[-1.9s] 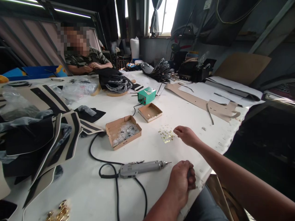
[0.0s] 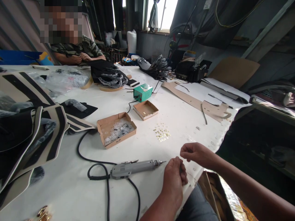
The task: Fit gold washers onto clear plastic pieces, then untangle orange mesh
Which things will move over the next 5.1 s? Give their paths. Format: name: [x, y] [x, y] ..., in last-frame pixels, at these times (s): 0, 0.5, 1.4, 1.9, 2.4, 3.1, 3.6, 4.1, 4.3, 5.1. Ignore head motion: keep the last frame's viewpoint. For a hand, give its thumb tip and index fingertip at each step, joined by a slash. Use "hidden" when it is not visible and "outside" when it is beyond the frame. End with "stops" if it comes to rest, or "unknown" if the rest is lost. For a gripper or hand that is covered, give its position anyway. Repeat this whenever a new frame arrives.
left hand: [180, 158]/[181, 165] [180, 158]/[182, 166] [181, 158]/[183, 165] [181, 157]/[182, 165] [180, 157]/[183, 158] [181, 158]/[185, 160] stops
right hand: [181, 153]/[182, 156] [168, 130]/[168, 132] [167, 129]/[169, 131] [181, 156]/[182, 156] [180, 144]/[179, 145] [169, 133]/[170, 134] [170, 131]/[170, 134] [168, 134]/[169, 137] [168, 134]/[169, 137] [170, 136]/[172, 139]

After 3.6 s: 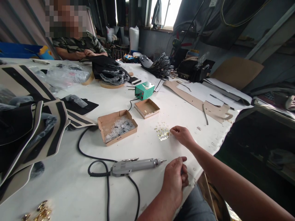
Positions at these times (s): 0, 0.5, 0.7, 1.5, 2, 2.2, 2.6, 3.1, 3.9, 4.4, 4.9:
left hand: [182, 158]/[186, 159] [181, 158]/[186, 159] [182, 159]/[186, 160] [183, 158]/[186, 160] [183, 158]/[186, 160] [179, 156]/[184, 159] [175, 154]/[183, 156] [176, 154]/[182, 156] [174, 154]/[183, 157] [180, 156]/[184, 161] [181, 158]/[184, 161]
right hand: [171, 131]/[171, 134] [169, 133]/[170, 136] [169, 133]/[170, 136] [171, 135]/[173, 138] [172, 137]/[174, 139] [173, 137]/[174, 139] [184, 152]/[185, 155] [181, 174]/[181, 175] [175, 140]/[177, 144] [180, 154]/[182, 160] [173, 137]/[173, 140]

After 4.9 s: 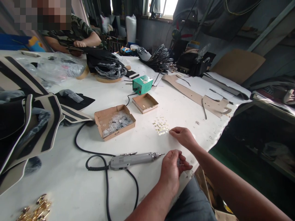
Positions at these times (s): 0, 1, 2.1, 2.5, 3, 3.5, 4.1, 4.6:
handful of clear plastic pieces: [178, 162] [185, 158] [181, 166] [178, 165] stops
left hand: [179, 151]/[182, 154] [183, 148]/[189, 148] [183, 152]/[184, 156] stops
right hand: [171, 132]/[171, 134] [189, 133]/[185, 135] [173, 127]/[171, 129] [168, 129]/[168, 131] stops

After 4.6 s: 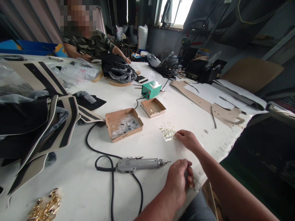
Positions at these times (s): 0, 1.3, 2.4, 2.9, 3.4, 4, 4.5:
handful of clear plastic pieces: [186, 176] [186, 174] [184, 175] [184, 172] [183, 173] [183, 171] [185, 173]
left hand: [188, 162]/[190, 165] [184, 157]/[189, 163] [180, 157]/[189, 162] [179, 155]/[190, 158] [178, 155]/[188, 156] [181, 154]/[188, 157] [186, 157]/[187, 161]
right hand: [177, 135]/[177, 138] [186, 153]/[187, 158] [176, 130]/[176, 133] [188, 168]/[183, 165] [187, 164]/[187, 166] [184, 152]/[186, 157] [183, 151]/[184, 154]

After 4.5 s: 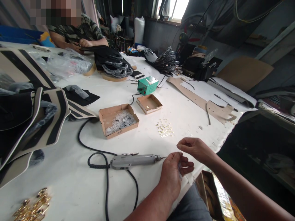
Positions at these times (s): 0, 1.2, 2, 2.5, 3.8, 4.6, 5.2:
left hand: [181, 152]/[182, 157] [181, 154]/[183, 158] [185, 158]/[188, 162] [185, 158]/[187, 161] [185, 156]/[186, 160] stops
right hand: [178, 146]/[179, 149] [168, 126]/[169, 127] [175, 147]/[173, 146] [172, 134]/[172, 137] [185, 157]/[186, 160] [169, 129]/[169, 132] [168, 130]/[169, 131]

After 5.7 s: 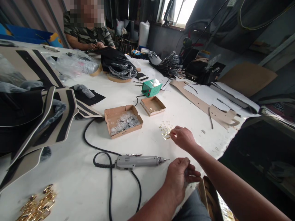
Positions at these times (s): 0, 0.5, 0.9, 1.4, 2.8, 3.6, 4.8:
handful of clear plastic pieces: [186, 175] [186, 174] [186, 174] [185, 175] [183, 172] [183, 168] [187, 176]
left hand: [188, 158]/[189, 164] [187, 157]/[189, 164] [188, 158]/[191, 162] [185, 158]/[189, 159] [182, 156]/[188, 158] [183, 156]/[188, 156] [186, 164]/[191, 167]
right hand: [172, 133]/[172, 136] [180, 136]/[181, 139] [185, 147]/[186, 149] [184, 146]/[185, 148] [172, 129]/[171, 131] [192, 167]/[190, 164] [176, 131]/[175, 133]

